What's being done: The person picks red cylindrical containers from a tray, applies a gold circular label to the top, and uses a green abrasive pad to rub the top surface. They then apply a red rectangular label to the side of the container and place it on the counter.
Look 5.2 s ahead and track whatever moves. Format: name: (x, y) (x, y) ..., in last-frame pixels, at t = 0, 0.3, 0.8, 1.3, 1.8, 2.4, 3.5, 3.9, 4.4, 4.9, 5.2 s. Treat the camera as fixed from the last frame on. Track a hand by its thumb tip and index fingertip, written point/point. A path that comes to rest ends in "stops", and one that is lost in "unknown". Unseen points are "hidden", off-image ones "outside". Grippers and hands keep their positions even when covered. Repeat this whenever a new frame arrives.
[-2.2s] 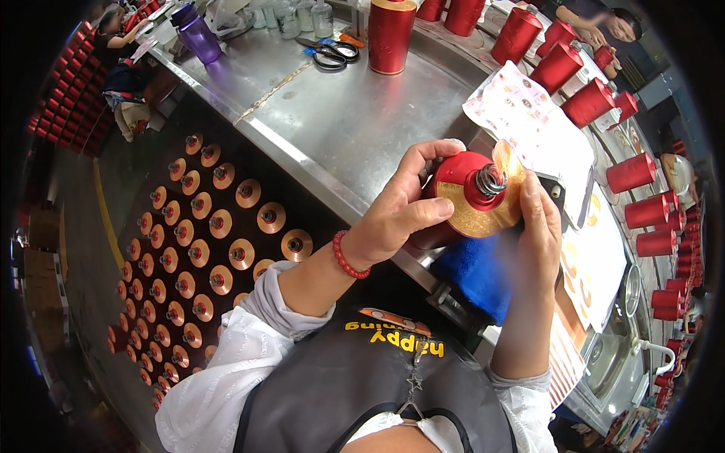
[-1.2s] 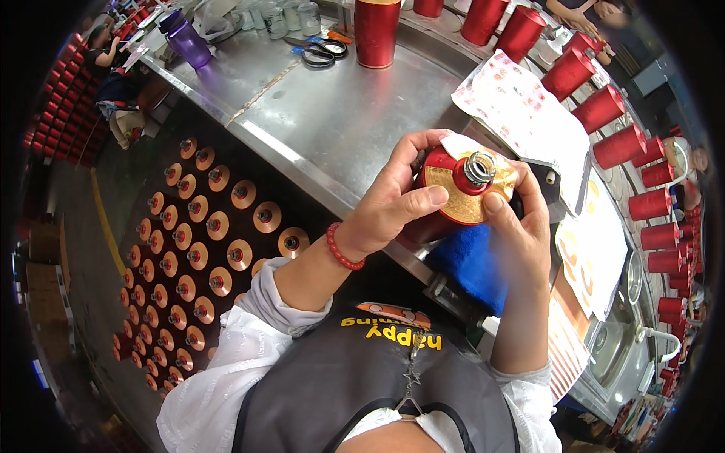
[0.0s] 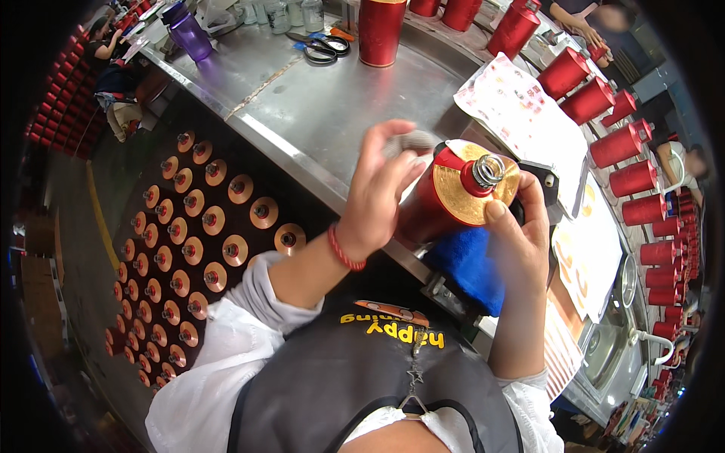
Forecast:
red cylindrical bottle: (446, 197) (461, 193) (458, 186) (458, 181) (454, 180) (452, 191) (458, 192) (456, 189) (455, 186) (454, 196) (454, 187)
gold ring-shaped label: (470, 193) (477, 193) (471, 185) (469, 178) (464, 175) (462, 186) (468, 189) (466, 181) (462, 179) (464, 186) (465, 177)
green pad with black grip: hidden hidden hidden (485, 237) (493, 221) hidden hidden hidden hidden hidden hidden
left hand: (411, 154)/(412, 128) (451, 223)/(470, 190) (453, 226)/(472, 220) (452, 226)/(471, 208) (456, 230)/(466, 221) (452, 246)/(437, 194) (458, 241)/(456, 215) (463, 232)/(485, 228) (463, 230)/(480, 227) (428, 185)/(439, 131) (439, 168)/(448, 124)
right hand: (489, 202)/(496, 179) (487, 199)/(494, 173) (488, 188)/(495, 185) (483, 190)/(492, 170) (488, 174)/(490, 169) (481, 184)/(491, 171) (488, 187)/(492, 169) (491, 182)/(489, 170) (494, 168)/(490, 164) (508, 199)/(495, 178) (490, 195)/(490, 167)

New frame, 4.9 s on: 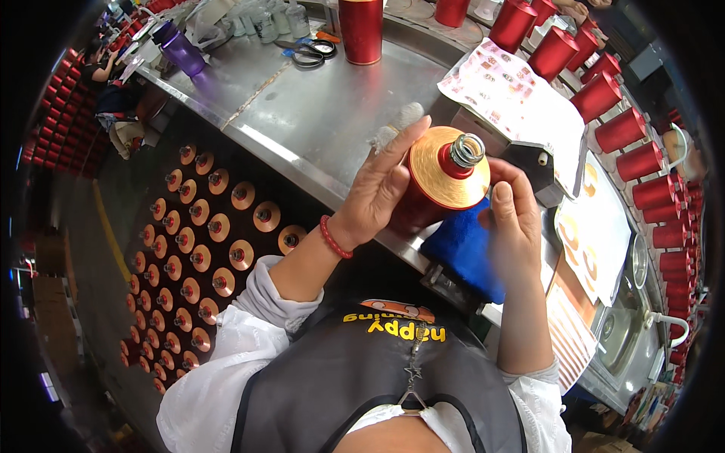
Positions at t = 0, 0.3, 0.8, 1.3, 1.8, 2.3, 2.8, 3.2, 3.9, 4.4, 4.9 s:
red cylindrical bottle: (438, 183) (437, 174) (435, 177) (436, 177) (434, 177) (430, 177) (434, 180) (434, 178) (437, 220) (443, 234) (442, 230)
gold ring-shaped label: (449, 173) (447, 163) (444, 167) (445, 167) (445, 167) (438, 170) (441, 173) (442, 172) (452, 209) (460, 225) (458, 221)
green pad with black grip: hidden hidden hidden hidden hidden hidden (522, 212) (454, 202) (519, 194) (536, 189) (535, 184)
left hand: (407, 174)/(418, 120) (414, 155)/(426, 113) (435, 176)/(428, 117) (437, 181)/(425, 118) (432, 219)/(441, 187) (430, 220)/(444, 205) (448, 235)/(415, 110) (449, 227)/(426, 122) (458, 274)/(439, 147) (449, 283)/(462, 164) (459, 278)/(457, 166)
right hand: (496, 182)/(483, 163) (475, 180)/(476, 152) (464, 181)/(474, 149) (462, 186)/(477, 149) (449, 211)/(472, 147) (451, 210)/(469, 141) (510, 206)/(526, 199) (466, 215)/(462, 193) (519, 174)/(520, 172) (542, 161)/(538, 153) (530, 153)/(535, 148)

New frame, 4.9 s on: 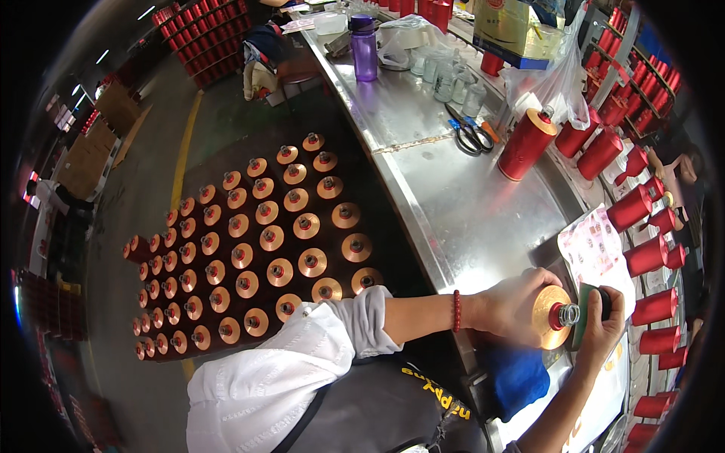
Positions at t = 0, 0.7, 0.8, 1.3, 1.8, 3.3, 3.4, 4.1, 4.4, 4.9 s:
red cylindrical bottle: (537, 319) (535, 317) (537, 319) (535, 320) (530, 325) (540, 303) (541, 301) (545, 288) (547, 281) (545, 276)
gold ring-shaped label: (549, 317) (548, 315) (550, 317) (547, 318) (542, 324) (549, 302) (549, 300) (552, 289) (553, 281) (551, 277)
green pad with black grip: (589, 314) (581, 312) (589, 310) (579, 319) (576, 319) (573, 273) (572, 272) (562, 252) (575, 262) (562, 245)
left hand: (541, 350)/(558, 284) (541, 348)/(558, 281) (539, 350)/(558, 285) (533, 354)/(560, 276) (530, 358)/(554, 289) (540, 318)/(557, 272) (541, 312)/(555, 263) (547, 298)/(559, 261) (546, 290)/(557, 261) (548, 292)/(552, 247)
right hand: (595, 293)/(598, 291) (590, 289)/(591, 290) (591, 291)/(592, 290) (587, 300)/(587, 299) (576, 303)/(582, 297) (572, 257)/(574, 250) (568, 259)/(570, 252) (559, 238)/(560, 231) (577, 246)/(579, 245) (559, 230)/(561, 222)

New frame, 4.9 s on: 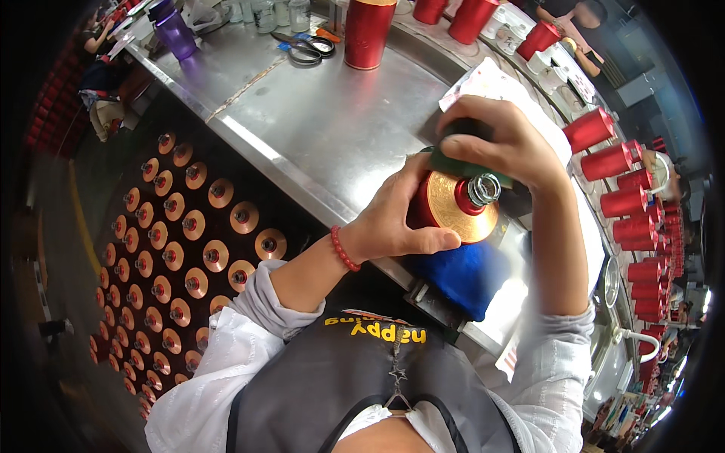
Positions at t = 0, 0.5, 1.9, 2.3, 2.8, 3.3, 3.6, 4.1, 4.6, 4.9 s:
red cylindrical bottle: (449, 211) (449, 193) (443, 157) (444, 155) (446, 172) (448, 169) (446, 160) (443, 162) (442, 170) (443, 173)
gold ring-shaped label: (460, 208) (462, 192) (444, 157) (443, 155) (441, 171) (441, 166) (440, 158) (438, 158) (438, 164) (439, 165)
green pad with black grip: (466, 155) (504, 174) (471, 193) (507, 202) (477, 207) (479, 202) (474, 195) (474, 197) (475, 205) (474, 207)
left hand: (456, 240)/(453, 158) (453, 244)/(448, 130) (442, 206)/(425, 119) (444, 204)/(420, 119) (446, 217)/(416, 130) (447, 212)/(413, 127) (450, 207)/(411, 121) (447, 210)/(406, 124) (444, 219)/(406, 128) unknown
right hand: (451, 136)/(454, 120) (493, 147)/(491, 142) (466, 220)/(482, 200) (497, 200)/(505, 179) (452, 209)/(469, 172) (461, 199)/(463, 171) (463, 189)/(460, 164) (465, 187)/(459, 164) (466, 198)/(461, 171) (466, 196)/(461, 171)

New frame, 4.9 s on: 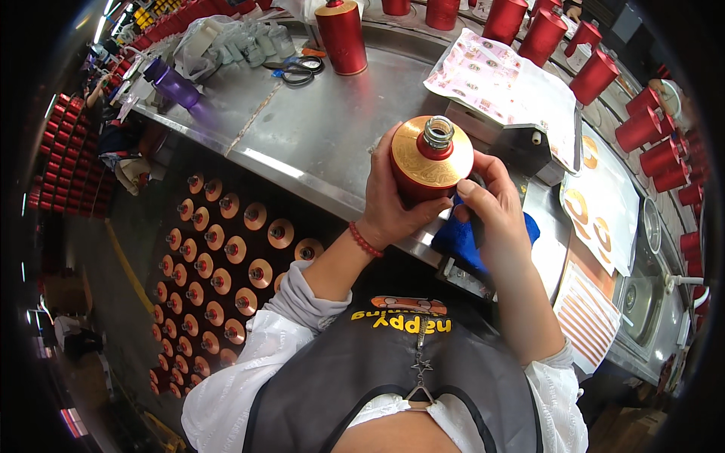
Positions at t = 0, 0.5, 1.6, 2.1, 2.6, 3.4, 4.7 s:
red cylindrical bottle: (428, 164) (432, 165) (438, 219) stops
gold ring-shaped label: (432, 155) (437, 154) (440, 123) (546, 237) (564, 405) hidden hidden
green pad with black grip: (475, 188) hidden (504, 157) (558, 274) hidden hidden hidden
right hand: (460, 180)/(458, 155) (464, 176)/(463, 153) (475, 153)/(473, 112) (539, 260)/(552, 245) (558, 400)/(570, 396) (594, 409)/(601, 403) (640, 278)/(643, 283)

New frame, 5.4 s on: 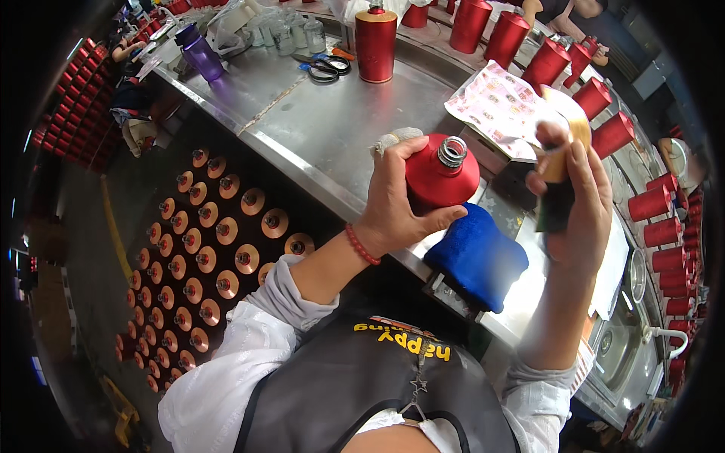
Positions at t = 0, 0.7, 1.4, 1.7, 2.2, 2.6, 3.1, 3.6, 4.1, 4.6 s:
red cylindrical bottle: (437, 181) (436, 181) (431, 176) (430, 174) (432, 171) (432, 168) stops
gold ring-shaped label: (565, 130) (457, 178) (445, 174) (442, 172) (444, 168) stops
green pad with black grip: (554, 207) hidden hidden hidden (476, 194) hidden hidden hidden hidden hidden
left hand: (459, 214)/(421, 140) (412, 164)/(410, 164) (415, 167)/(419, 129) (417, 167)/(418, 128) (422, 159)/(420, 124) (425, 160)/(420, 123) (417, 150)/(421, 123) (418, 148)/(422, 123) (427, 154)/(424, 121) (426, 151)/(425, 121)
right hand: (577, 146)/(552, 126) (486, 160)/(466, 152) (465, 171)/(470, 154) (471, 158)/(469, 146) (475, 143)/(470, 141) (459, 159)/(466, 137) (468, 154)/(466, 136) (467, 151)/(466, 136) (460, 149)/(463, 133) (461, 150)/(464, 135)

